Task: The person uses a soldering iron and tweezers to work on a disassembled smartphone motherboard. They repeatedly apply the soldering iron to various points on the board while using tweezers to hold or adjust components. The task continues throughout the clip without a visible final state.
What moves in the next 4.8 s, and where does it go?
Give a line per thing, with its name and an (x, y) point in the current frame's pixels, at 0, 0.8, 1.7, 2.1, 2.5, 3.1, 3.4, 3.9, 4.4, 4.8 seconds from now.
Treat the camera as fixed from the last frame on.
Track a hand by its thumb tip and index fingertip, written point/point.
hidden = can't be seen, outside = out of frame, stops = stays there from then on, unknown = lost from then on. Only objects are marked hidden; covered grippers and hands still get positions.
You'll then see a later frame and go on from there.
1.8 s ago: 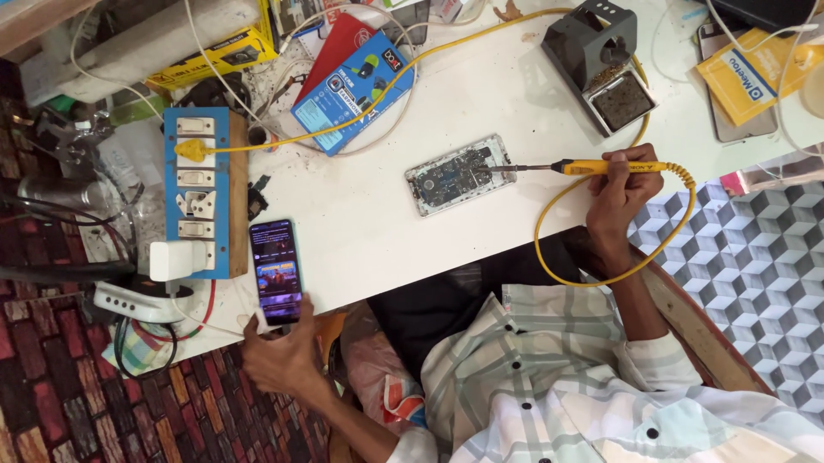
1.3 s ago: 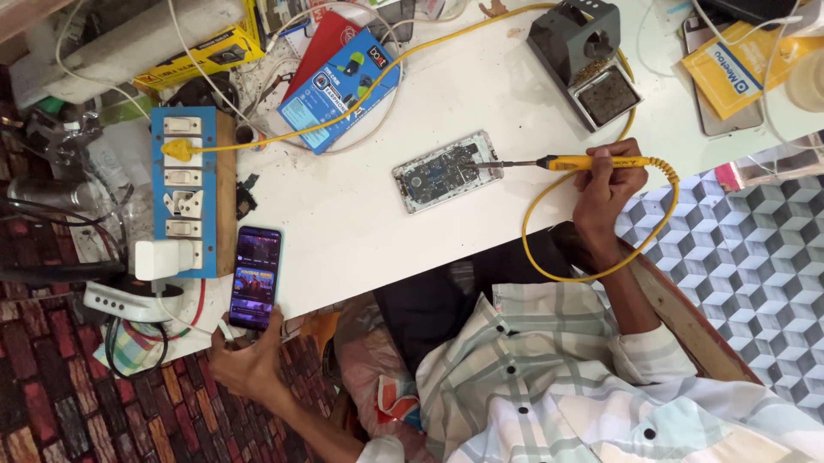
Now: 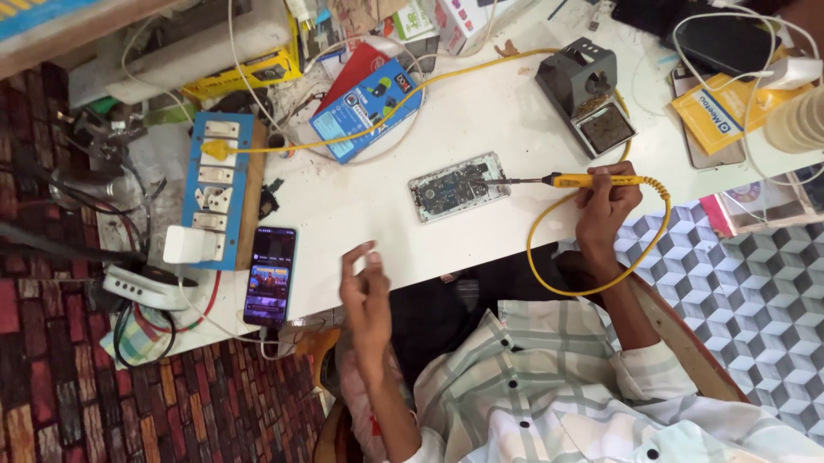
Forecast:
smartphone with lit screen: (269, 277) (271, 281) (270, 274) (279, 264) (301, 205) (291, 154) stops
metal tweezers: (373, 258) (262, 332) (254, 325) (262, 313) (287, 247) (273, 194) (279, 186) (248, 230) (223, 275) (217, 272)
left hand: (377, 256)/(377, 242) (296, 315)/(243, 329) (293, 298)/(232, 329) (299, 283)/(261, 322) (330, 223)/(294, 268) (321, 173)/(282, 211) (324, 167)/(281, 204) (291, 210)/(221, 242) (254, 253)/(206, 282) (256, 247)/(198, 265)

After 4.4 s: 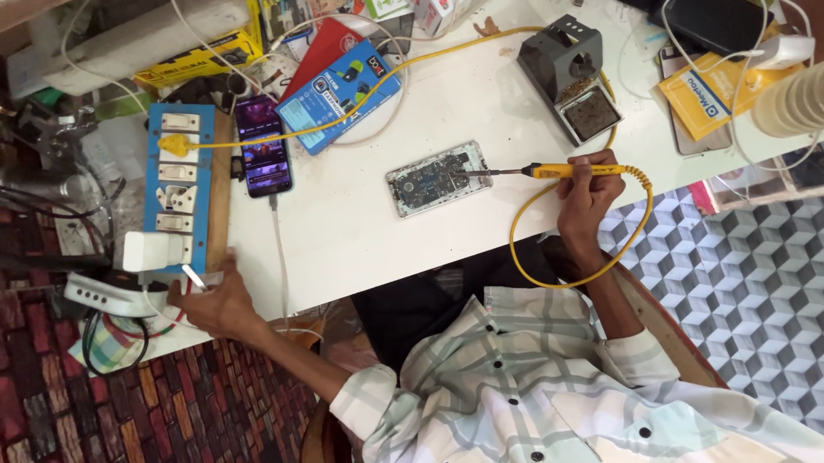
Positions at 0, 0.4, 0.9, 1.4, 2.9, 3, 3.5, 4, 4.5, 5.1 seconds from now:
smartphone with lit screen: (263, 145) (263, 145) (263, 145) (262, 135) (262, 123) (263, 124) (260, 135) (247, 114) stops
metal tweezers: (194, 277) (186, 276) (322, 213) (346, 215) stops
blue earphone box: (339, 96) (339, 96) (339, 96) (339, 96) (339, 96) (339, 96) (339, 96) (348, 82) (320, 151) (243, 189)
left hand: (226, 253)/(176, 285) (226, 248)/(165, 269) (330, 229)/(317, 225) (303, 148)/(233, 149) (297, 119)/(233, 135) (297, 121)/(230, 136) (305, 150)/(271, 148) (355, 129)/(285, 80) (341, 185)/(280, 172) (271, 226)/(210, 230)

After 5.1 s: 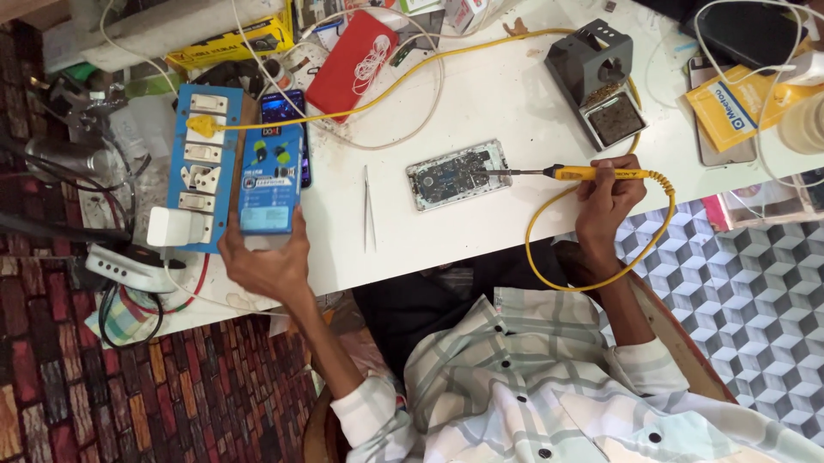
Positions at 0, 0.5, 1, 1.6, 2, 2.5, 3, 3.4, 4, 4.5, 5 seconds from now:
metal tweezers: (368, 208) (368, 208) (368, 208) (365, 201) (358, 209) (369, 215) (384, 186) stops
blue earphone box: (270, 177) (279, 143) (279, 167) stops
red phone case: (352, 66) (352, 66) (352, 66) (352, 66) (352, 66) (352, 66) (352, 66) (352, 66) (352, 66) (373, 25) (383, 19)
left hand: (295, 216)/(235, 216) (318, 172)/(250, 184) (380, 238)/(348, 240) (365, 232)/(358, 236) (352, 238)/(353, 237) (358, 234)/(365, 234) (390, 228)/(381, 221) (369, 193)/(356, 175) (338, 119)/(344, 95) (343, 61)/(335, 52) (383, 102)/(366, 45)
right hand: (608, 159)/(597, 169) (608, 161)/(598, 172) (604, 159)/(595, 169) (606, 157)/(594, 166) (605, 157)/(594, 166) (605, 158)/(594, 168) (606, 158)/(595, 168) (608, 158)/(597, 166) (614, 160)/(601, 170) (615, 161)/(601, 169) (624, 163)/(612, 172)

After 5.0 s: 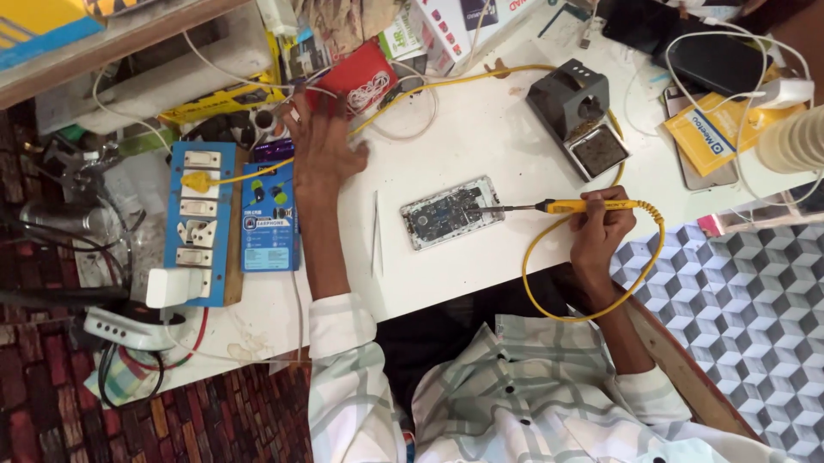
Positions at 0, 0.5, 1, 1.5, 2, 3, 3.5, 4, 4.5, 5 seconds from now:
yellow soldering iron: (572, 206) (571, 204) (568, 203) (560, 204) stops
smartphone with lit screen: (272, 152) (272, 152) (272, 152) (272, 152) (272, 152) (280, 216) (282, 244) (280, 277) stops
blue earphone box: (269, 216) (269, 216) (269, 216) (269, 216) (252, 224) (244, 212) (246, 242) (279, 237) (269, 243) (264, 244)
red phone case: (352, 80) (338, 71) (332, 77) (314, 95) stops
left hand: (360, 150)/(339, 100) (362, 87)/(345, 49) (368, 128)/(318, 64) (313, 277)/(291, 287) (316, 247)/(259, 266) (297, 235)/(241, 259) (302, 257)/(216, 293) (320, 266)/(240, 286) (322, 279)/(247, 270) (324, 271)/(235, 288)
right hand: (597, 193)/(587, 202) (596, 191)/(585, 199) (593, 190)/(583, 198) (584, 190)/(575, 199) stops

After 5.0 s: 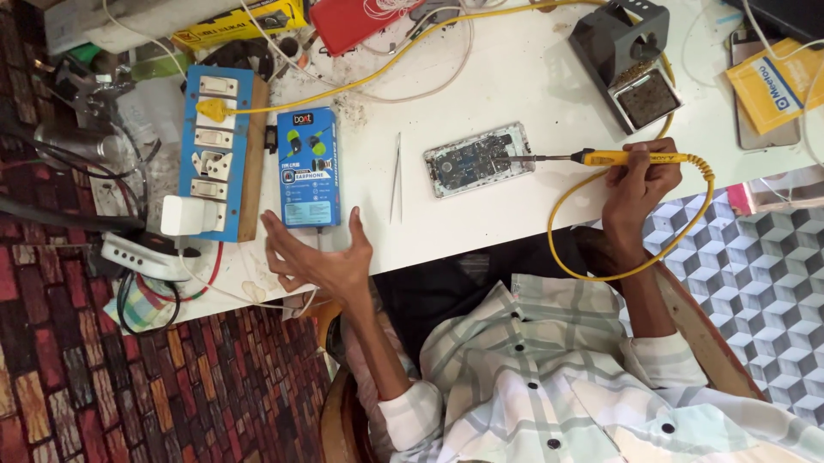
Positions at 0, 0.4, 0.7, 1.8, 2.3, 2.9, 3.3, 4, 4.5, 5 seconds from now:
blue earphone box: (308, 167) (308, 167) (308, 167) (306, 163) (304, 160) (302, 155) stops
left hand: (356, 207)/(266, 214) (379, 220)/(339, 215) (411, 189)/(383, 178) (352, 145)/(270, 142) (343, 146)/(253, 148) (331, 139)/(279, 138) (334, 141)/(265, 131) (333, 136)/(262, 135) (334, 140)/(267, 135) (336, 137)/(279, 138)

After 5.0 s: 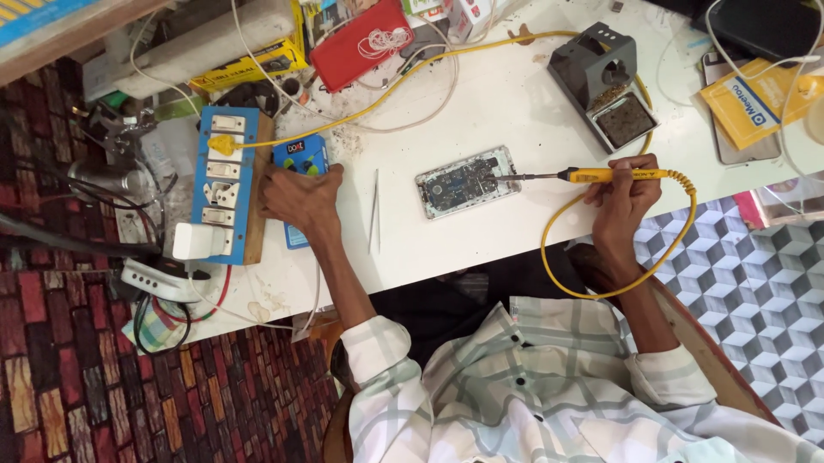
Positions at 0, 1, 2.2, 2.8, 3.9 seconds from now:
blue earphone box: (303, 188) (308, 184) (316, 197) (300, 196) (304, 188)
left hand: (338, 171)/(286, 175) (351, 181)/(267, 177) (343, 182)/(249, 184) (326, 175)/(264, 179) (339, 172)/(283, 172)

